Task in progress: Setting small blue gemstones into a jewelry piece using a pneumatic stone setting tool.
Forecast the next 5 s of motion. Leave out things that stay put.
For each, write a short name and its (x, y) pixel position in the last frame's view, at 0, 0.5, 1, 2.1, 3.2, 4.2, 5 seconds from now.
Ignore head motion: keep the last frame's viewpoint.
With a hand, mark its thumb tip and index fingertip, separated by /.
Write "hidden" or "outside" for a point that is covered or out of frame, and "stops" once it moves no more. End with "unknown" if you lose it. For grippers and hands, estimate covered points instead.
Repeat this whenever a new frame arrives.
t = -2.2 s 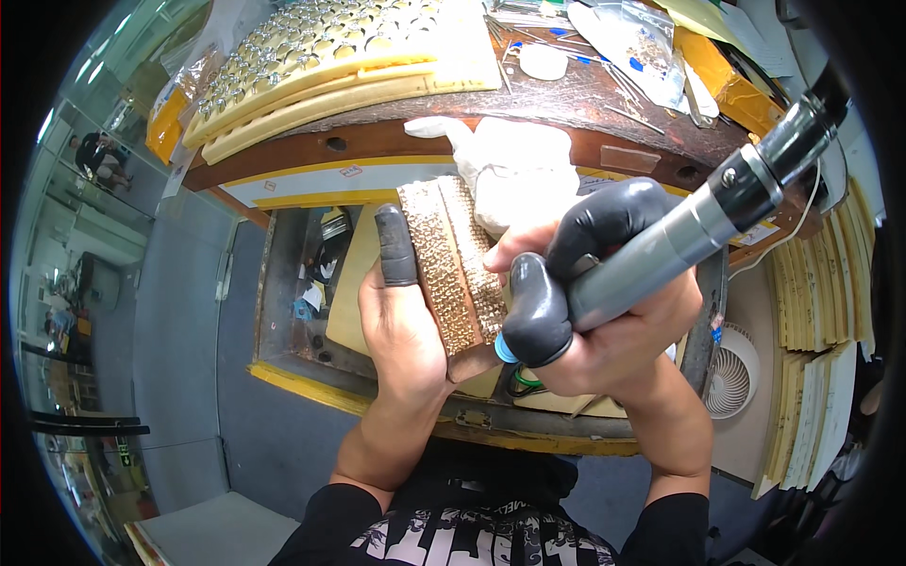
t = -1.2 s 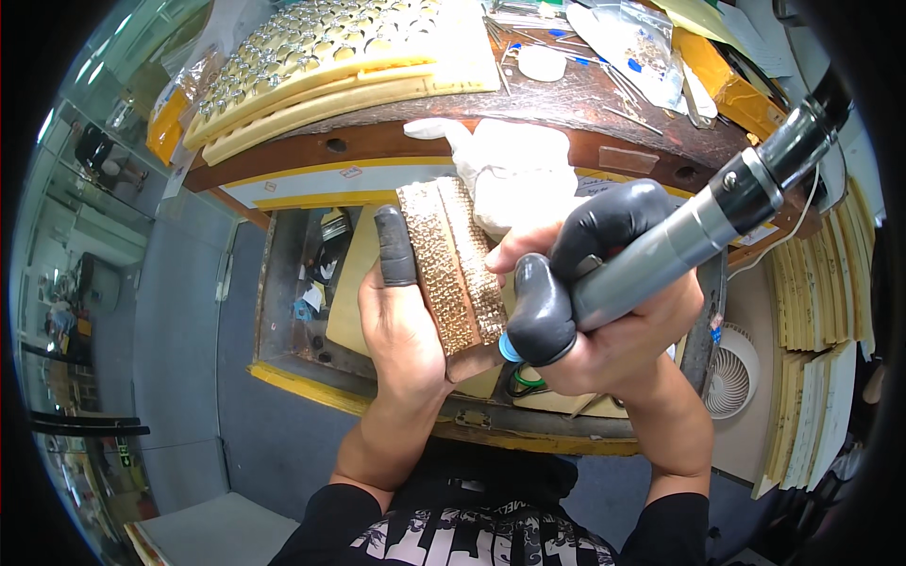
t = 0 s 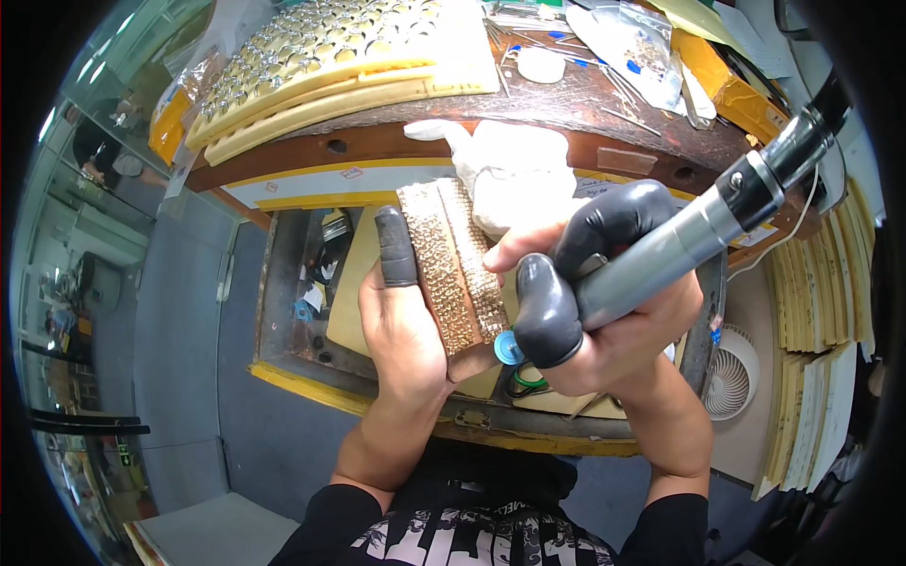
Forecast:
right hand: (535, 278)/(551, 236) (526, 265)/(545, 237) (522, 264)/(542, 243) (521, 268)/(547, 241) (519, 265)/(542, 241) (517, 267)/(540, 249) (531, 283)/(547, 246)

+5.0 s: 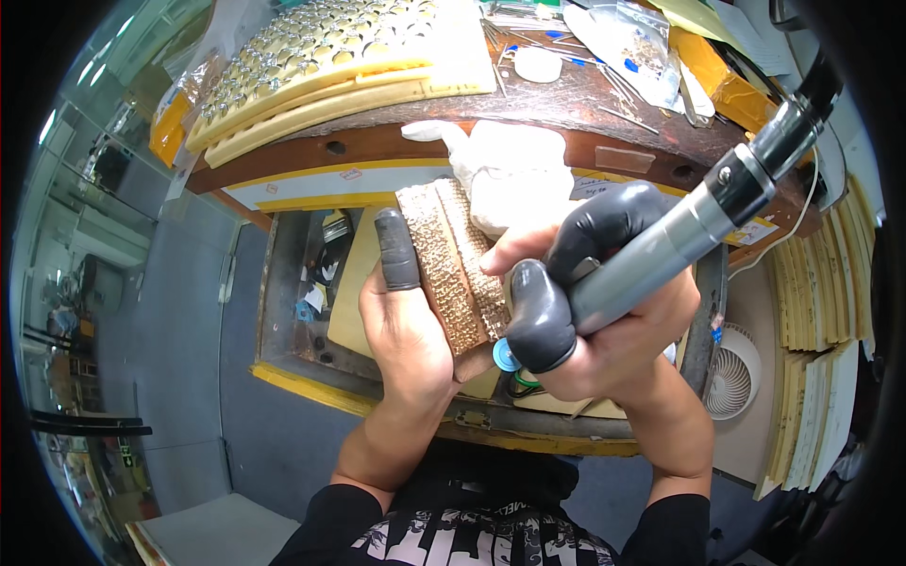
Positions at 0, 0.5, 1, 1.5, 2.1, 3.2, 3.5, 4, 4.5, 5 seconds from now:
left hand: (370, 235)/(452, 229) (372, 231)/(455, 231) (373, 233)/(454, 233) (372, 233)/(451, 233) (361, 232)/(446, 230) (379, 228)/(452, 195) (361, 232)/(446, 205) (359, 231)/(443, 214) (371, 232)/(449, 228) (357, 227)/(446, 211)
right hand: (528, 282)/(544, 244) (534, 276)/(549, 243) (524, 271)/(544, 243) (523, 279)/(541, 242) (519, 285)/(544, 265) (523, 276)/(541, 243) (522, 282)/(542, 248) (528, 279)/(539, 245) (526, 288)/(543, 239) (533, 286)/(546, 229)

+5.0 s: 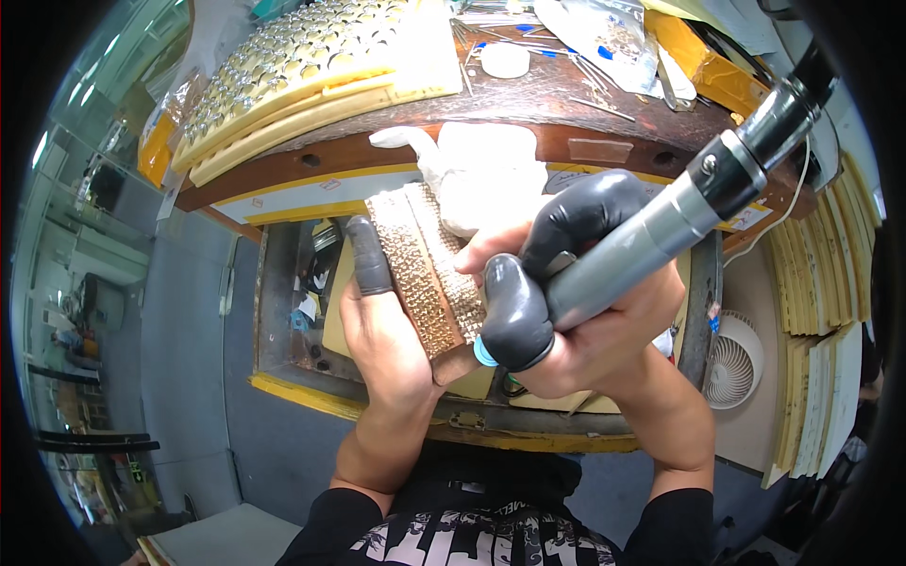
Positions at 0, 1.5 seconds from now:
gray rotary handpiece with blue disc: (653, 238) (668, 224)
left hand: (332, 239)/(419, 217) (340, 239)/(424, 237)
right hand: (504, 288)/(515, 229) (531, 263)/(550, 234)

